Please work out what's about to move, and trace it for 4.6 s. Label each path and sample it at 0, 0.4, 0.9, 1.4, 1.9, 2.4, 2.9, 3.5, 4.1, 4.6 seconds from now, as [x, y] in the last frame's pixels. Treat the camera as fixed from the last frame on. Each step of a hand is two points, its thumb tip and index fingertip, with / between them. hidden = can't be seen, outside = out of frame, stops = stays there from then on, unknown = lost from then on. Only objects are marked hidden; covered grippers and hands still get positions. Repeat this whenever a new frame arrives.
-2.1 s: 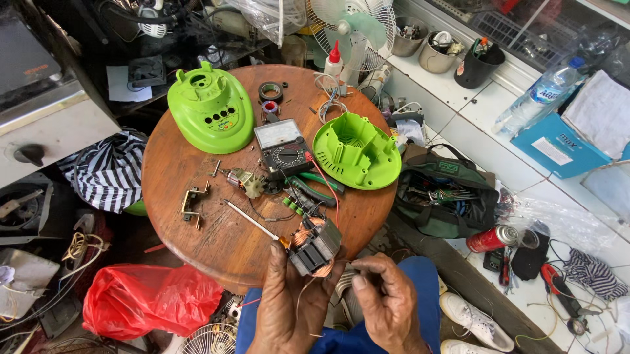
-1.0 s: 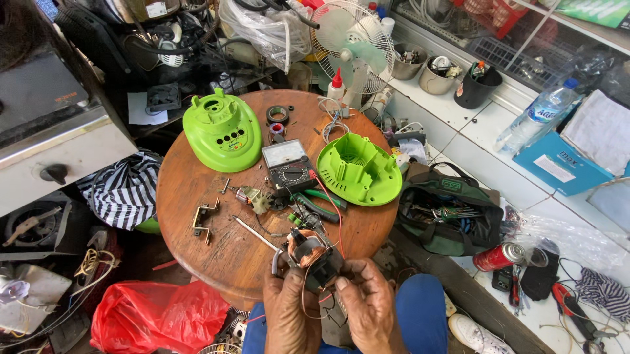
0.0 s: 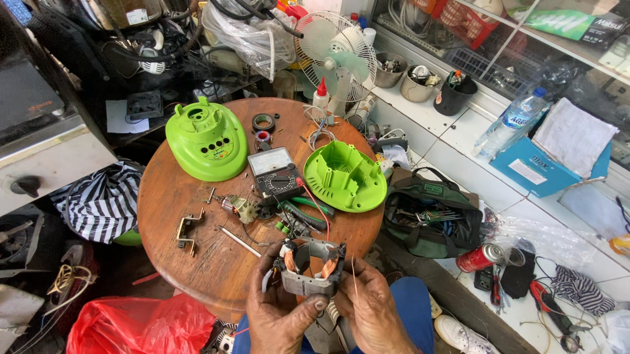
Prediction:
motor stator with copper coils: [311, 267] [308, 267] [307, 268] [298, 272] [296, 263] [288, 263] [289, 265] [285, 266] [285, 272] [276, 276]
left hand: [324, 304]/[279, 248] [316, 301]/[263, 237] [314, 302]/[263, 243] [293, 274]/[283, 254] [272, 258]/[286, 250] [259, 261]/[289, 250] [260, 263]/[292, 251] [258, 268]/[292, 249] [258, 273]/[296, 260] [258, 278]/[278, 260]
right hand: [340, 269]/[331, 267] [345, 273]/[336, 265] [339, 290]/[340, 268] [357, 263]/[352, 248] [366, 263]/[351, 253] [351, 256]/[342, 252] [327, 268]/[325, 258] [302, 259]/[304, 262] [312, 262]/[318, 262] [292, 270]/[285, 257]

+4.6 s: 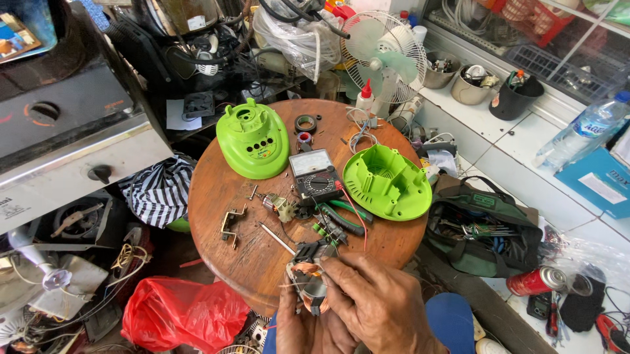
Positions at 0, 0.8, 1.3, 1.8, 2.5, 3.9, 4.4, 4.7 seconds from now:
motor stator with copper coils: [311, 278] [307, 280] [309, 283] [308, 285] [310, 290] [309, 289] [315, 292] [319, 293]
left hand: [294, 278]/[314, 262] [281, 287]/[314, 261] [287, 286]/[325, 266] [289, 289]/[316, 267] [282, 293]/[319, 270] [283, 290]/[322, 265] [289, 291]/[324, 278] [289, 289]/[336, 276]
right hand: [329, 275]/[323, 262] [315, 283]/[319, 269] [324, 270]/[328, 264] [328, 281]/[320, 271] [335, 303]/[320, 286] [330, 302]/[324, 288] [339, 298]/[328, 295] [330, 299]/[334, 273]

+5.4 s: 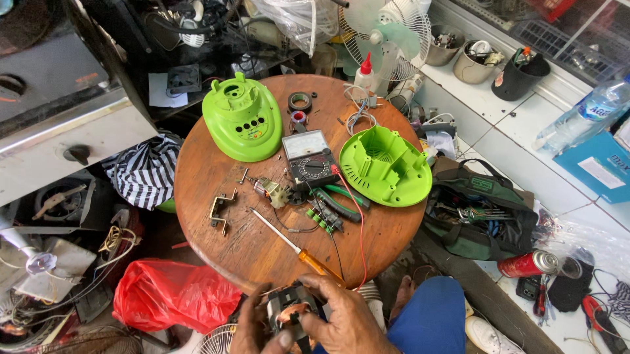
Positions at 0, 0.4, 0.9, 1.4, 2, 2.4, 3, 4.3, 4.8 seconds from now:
motor stator with copper coils: [292, 313] [275, 319] [257, 327] [233, 310] [236, 312] [238, 305] [252, 297] [271, 298] [272, 299]
left hand: [291, 331]/[270, 284] [272, 320]/[276, 300] [255, 326]/[253, 307] [223, 311]/[238, 296] [230, 308]/[242, 290] [227, 301]/[238, 286] [255, 298]/[262, 276] [269, 283]/[278, 262] [270, 285]/[285, 277]
right hand: [306, 315]/[300, 278] [329, 278]/[326, 289] [319, 270]/[313, 263] [325, 235]/[321, 228] [325, 226]/[317, 212] [324, 235]/[328, 231] [324, 249]/[333, 240] [299, 276]/[301, 260] [293, 283]/[297, 272]

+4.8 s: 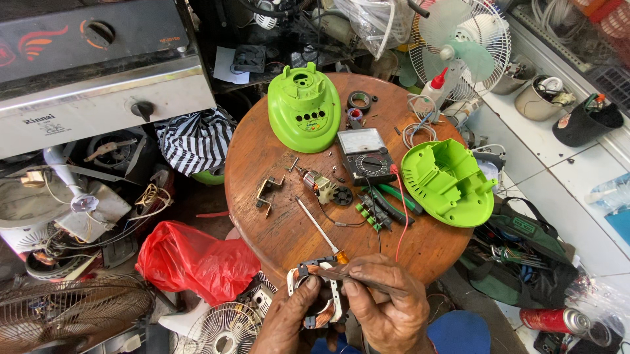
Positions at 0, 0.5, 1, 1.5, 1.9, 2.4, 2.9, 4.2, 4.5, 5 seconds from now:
motor stator with copper coils: [316, 292] [317, 294] [324, 307] [332, 315] [333, 318] [328, 313] [325, 312] [292, 317] [292, 317] [294, 322]
flat brown abrasive strip: [360, 278] [355, 262] [361, 253] [358, 256] [358, 257] [360, 253] [361, 252] [384, 257] [346, 333] [361, 298]
left hand: [318, 278]/[330, 273] [319, 280]/[331, 273] [328, 292]/[343, 270] [338, 300]/[351, 290] [335, 304]/[354, 300] [330, 300]/[347, 297] [327, 299]/[337, 290] [268, 298]/[321, 310] [271, 297]/[307, 326] [267, 300]/[324, 316]
right hand: [351, 283]/[358, 272] [348, 269]/[351, 260] [353, 261]/[351, 252] [352, 256]/[350, 252] [353, 261]/[349, 256] [353, 260]/[349, 254] [354, 259]/[350, 252] [387, 272]/[360, 267] [335, 312]/[323, 299] [344, 295]/[347, 293]

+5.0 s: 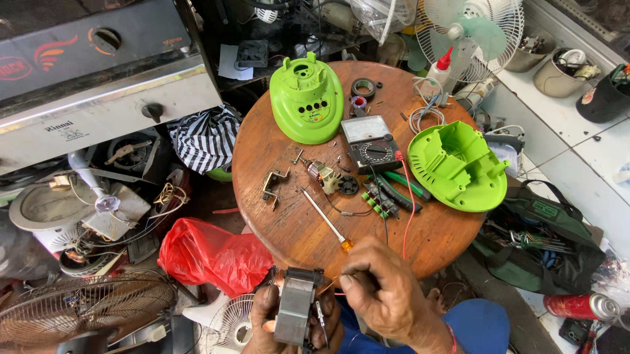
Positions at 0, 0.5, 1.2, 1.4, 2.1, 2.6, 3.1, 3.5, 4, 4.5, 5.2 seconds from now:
motor stator with copper coils: [297, 307] [322, 328] [326, 234] [324, 229] [320, 228] [321, 227] [320, 227] [321, 229] [319, 231] stops
flat brown abrasive strip: [360, 282] [362, 251] [380, 240] [379, 241] [377, 240] [385, 231] [375, 221] [368, 213] hidden hidden [385, 204]
left hand: [270, 287]/[327, 301] outside/[331, 337] [320, 234]/[321, 234] [316, 232]/[320, 221] [346, 263]/[332, 220] [355, 238]/[355, 237] [350, 235]/[349, 234] [343, 231]/[343, 231] [339, 233]/[342, 233] [339, 233]/[342, 234] [337, 234]/[338, 239]
right hand: [343, 279]/[346, 277] [351, 256]/[352, 265] [371, 239]/[368, 245] [371, 240]/[368, 243] [368, 239]/[364, 244] [376, 232]/[375, 233] [373, 217]/[376, 196] [374, 247]/[376, 235] [352, 225]/[358, 210] [357, 225]/[361, 213] [374, 215]/[375, 212]

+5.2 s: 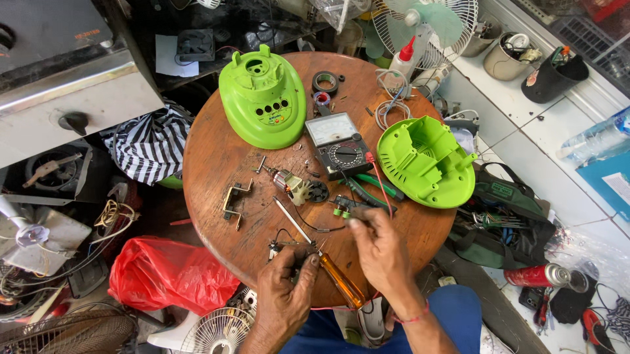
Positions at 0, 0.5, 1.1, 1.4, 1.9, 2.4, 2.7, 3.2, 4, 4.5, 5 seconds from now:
flat brown abrasive strip: [360, 213] [330, 256] [341, 270] [344, 262] [331, 261] [356, 260] [331, 261] [341, 262] [332, 265] [345, 261] [347, 261]
left hand: [314, 258]/[314, 262] [316, 260]/[320, 259] [317, 260]/[320, 261] [316, 261]/[319, 262] [318, 263]/[324, 261] [317, 261]/[320, 263] [317, 263]/[321, 263] [317, 266]/[322, 276] [324, 268]/[322, 265] [320, 264]/[322, 273] [320, 268]/[326, 269]
right hand: [350, 227]/[351, 223] [338, 262]/[324, 249] [345, 261]/[335, 252] [355, 255]/[334, 249] [336, 264]/[325, 252] [364, 259]/[352, 243] [340, 262]/[330, 252] [351, 271]/[336, 248] [344, 267]/[329, 258] [351, 273]/[335, 251] [356, 265]/[341, 256]

